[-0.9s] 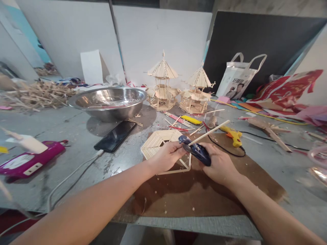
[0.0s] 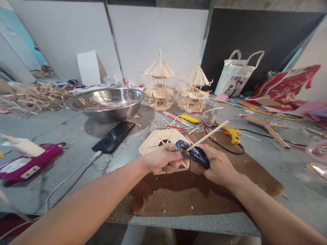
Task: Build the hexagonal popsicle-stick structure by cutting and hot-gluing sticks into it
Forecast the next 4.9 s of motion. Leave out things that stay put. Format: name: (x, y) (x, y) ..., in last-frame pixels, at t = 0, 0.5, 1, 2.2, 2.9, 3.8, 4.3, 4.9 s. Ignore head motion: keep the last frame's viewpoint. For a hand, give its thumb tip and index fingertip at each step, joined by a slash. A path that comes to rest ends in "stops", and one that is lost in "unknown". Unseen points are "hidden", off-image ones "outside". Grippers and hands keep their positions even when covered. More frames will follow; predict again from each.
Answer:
left hand: (185, 154)/(186, 165) (188, 150)/(187, 158) (188, 149)/(186, 159) (185, 156)/(184, 166) (188, 149)/(186, 157) (186, 158)/(183, 169) (186, 157)/(185, 167) (188, 150)/(187, 158)

